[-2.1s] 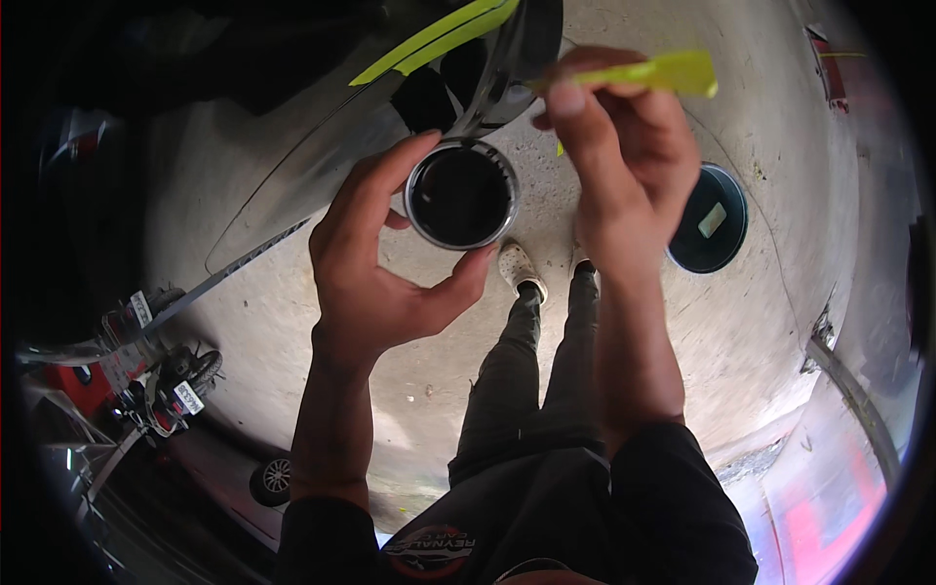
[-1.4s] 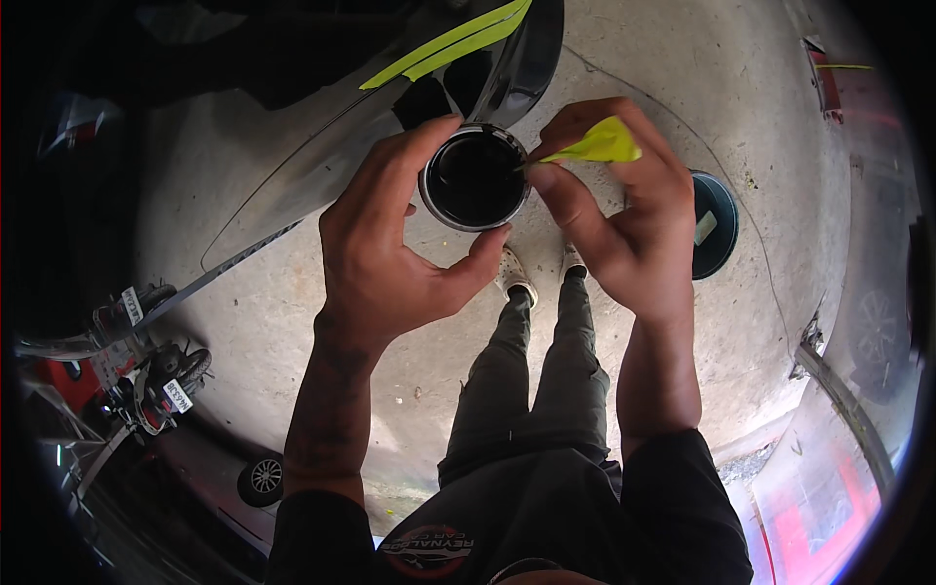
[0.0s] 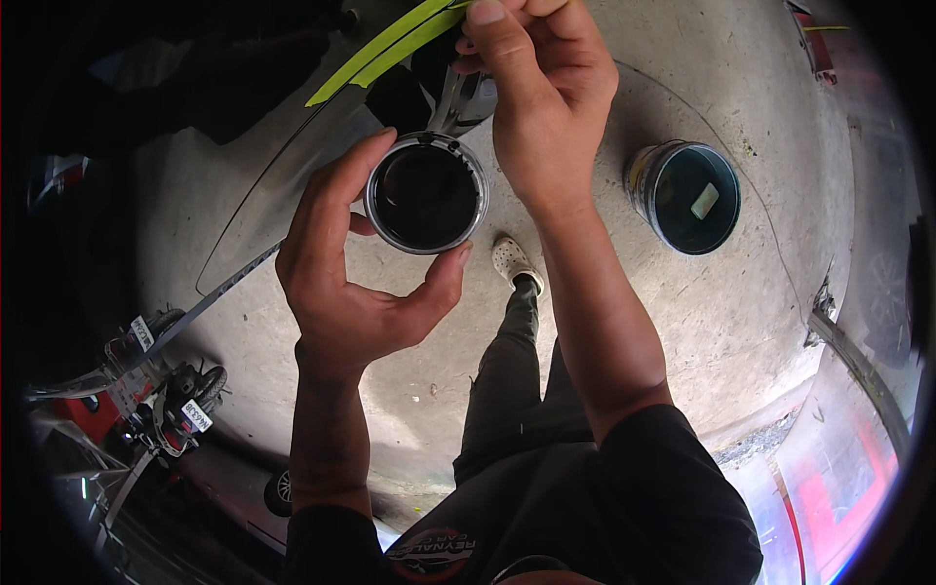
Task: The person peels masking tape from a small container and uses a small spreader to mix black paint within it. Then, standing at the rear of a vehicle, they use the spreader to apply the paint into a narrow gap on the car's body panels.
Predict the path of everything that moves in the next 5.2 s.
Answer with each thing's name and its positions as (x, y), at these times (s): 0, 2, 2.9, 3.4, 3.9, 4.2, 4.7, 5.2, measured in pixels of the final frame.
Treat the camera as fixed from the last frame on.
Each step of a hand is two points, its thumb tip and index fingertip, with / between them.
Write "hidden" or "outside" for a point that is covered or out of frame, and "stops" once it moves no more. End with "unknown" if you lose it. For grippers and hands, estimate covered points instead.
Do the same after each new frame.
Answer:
small round container of black paint: (426, 193) hidden (427, 208) (429, 209) stops
small yellow-green tape spreader: (465, 4) hidden hidden hidden hidden hidden hidden (622, 32)
right hand: (483, 5)/(480, 11) outside/(485, 5) outside/(493, 1) unknown

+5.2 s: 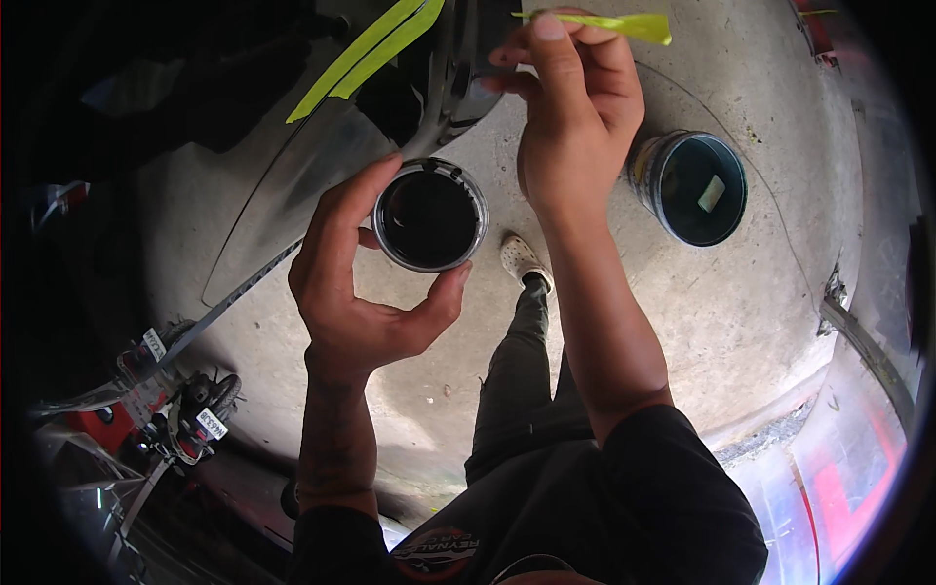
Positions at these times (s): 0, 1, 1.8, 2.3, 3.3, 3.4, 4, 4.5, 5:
small round container of black paint: (430, 215) (504, 182) (567, 139) (560, 134) (498, 179) (483, 178) (504, 205) (612, 330) (661, 341)
small yellow-green tape spreader: (607, 23) (690, 156) (707, 135) (722, 123) (713, 168) (719, 192) (784, 274) (788, 281) (748, 321)
left hand: (429, 256)/(383, 151) (515, 231)/(476, 117) (571, 197)/(536, 68) (571, 189)/(530, 67) (520, 224)/(460, 112) (510, 223)/(448, 115) (527, 243)/(475, 142) (616, 356)/(608, 270) (654, 364)/(671, 279)
right hand: (548, 20)/(538, 24) (666, 151)/(658, 146) (686, 131)/(677, 130) (648, 118)/(660, 100) (678, 175)/(679, 168) (690, 197)/(692, 192) (767, 273)/(765, 264) (768, 286)/(772, 279) (723, 330)/(741, 318)

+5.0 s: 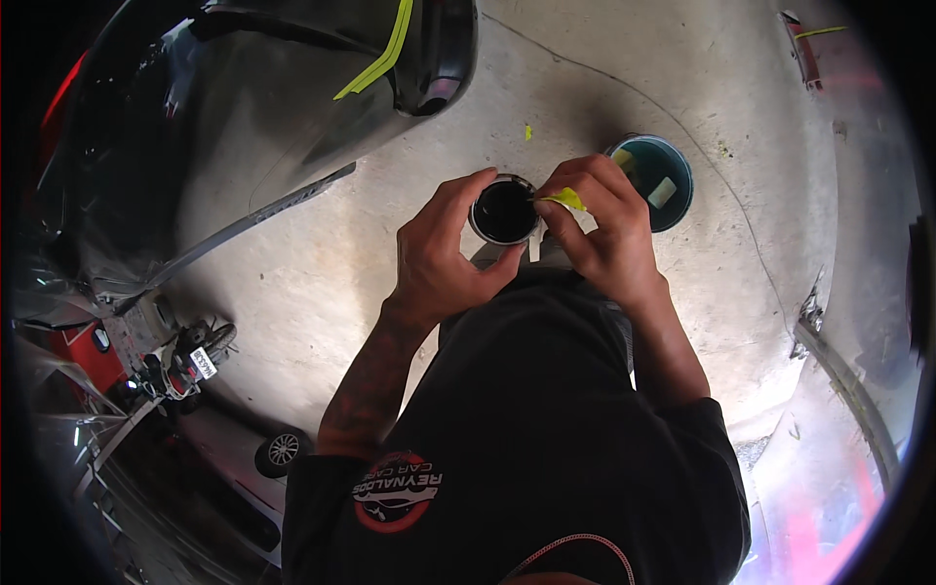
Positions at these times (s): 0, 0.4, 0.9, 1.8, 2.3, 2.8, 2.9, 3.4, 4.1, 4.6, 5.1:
small round container of black paint: (505, 209) (510, 209) (510, 203) (431, 218) (419, 227) (414, 232) (414, 232) hidden hidden (416, 231) hidden
small yellow-green tape spreader: (560, 197) (555, 203) (599, 171) (470, 60) (440, 44) stops
left hand: (513, 235)/(495, 166) (520, 234)/(505, 165) (517, 231)/(499, 161) (438, 245)/(416, 175) (430, 256)/(401, 187) (417, 263)/(396, 188) (417, 263)/(396, 188) unknown
right hand: (544, 204)/(548, 191) (552, 204)/(550, 189) (563, 191)/(566, 181) (446, 68)/(442, 74) (411, 56)/(410, 59) stops

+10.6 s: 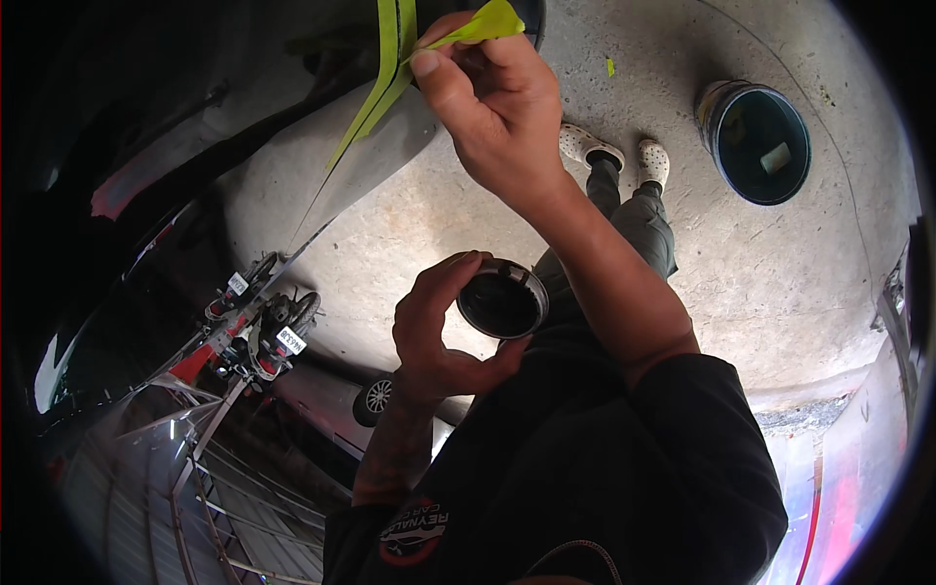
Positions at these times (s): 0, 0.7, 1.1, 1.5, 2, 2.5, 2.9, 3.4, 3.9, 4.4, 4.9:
small round container of black paint: (502, 298) (504, 299) (501, 291) (499, 282) (512, 232) (505, 229) (496, 221) (477, 244) (478, 249) stops
small yellow-green tape spreader: (471, 31) (481, 15) (482, 10) (556, 21) (569, 226) (577, 215) (601, 123) outside outside (488, 1) (487, 3)
right hand: (417, 59)/(424, 56) (423, 48)/(423, 46) (431, 38)/(427, 37) (483, 59)/(478, 42) (553, 218)/(533, 201) (556, 212)/(544, 196) (534, 179)/(537, 156) (452, 19)/(447, 16) (445, 30)/(445, 30) (441, 33)/(440, 37) (437, 33)/(440, 43)

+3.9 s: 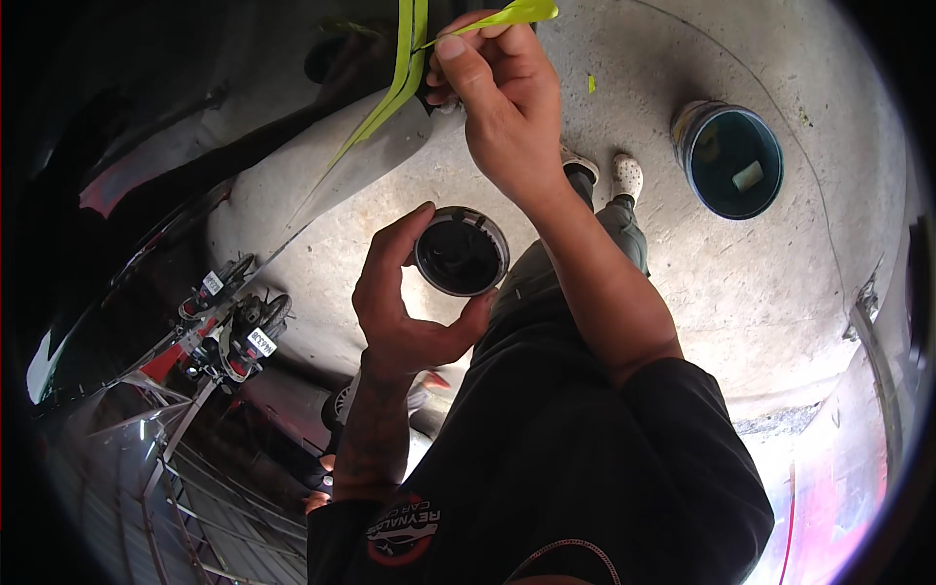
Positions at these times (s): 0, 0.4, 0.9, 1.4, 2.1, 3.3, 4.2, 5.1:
small yellow-green tape spreader: (497, 19) (489, 21) (488, 23) (480, 31) (478, 19) (469, 14) (492, 18) (455, 12)
right hand: (447, 45)/(446, 44) (443, 48)/(441, 51) (439, 48)/(440, 57) (434, 59)/(430, 60) (440, 40)/(437, 47) (438, 32)/(437, 45) (447, 33)/(441, 34) (443, 21)/(435, 26)

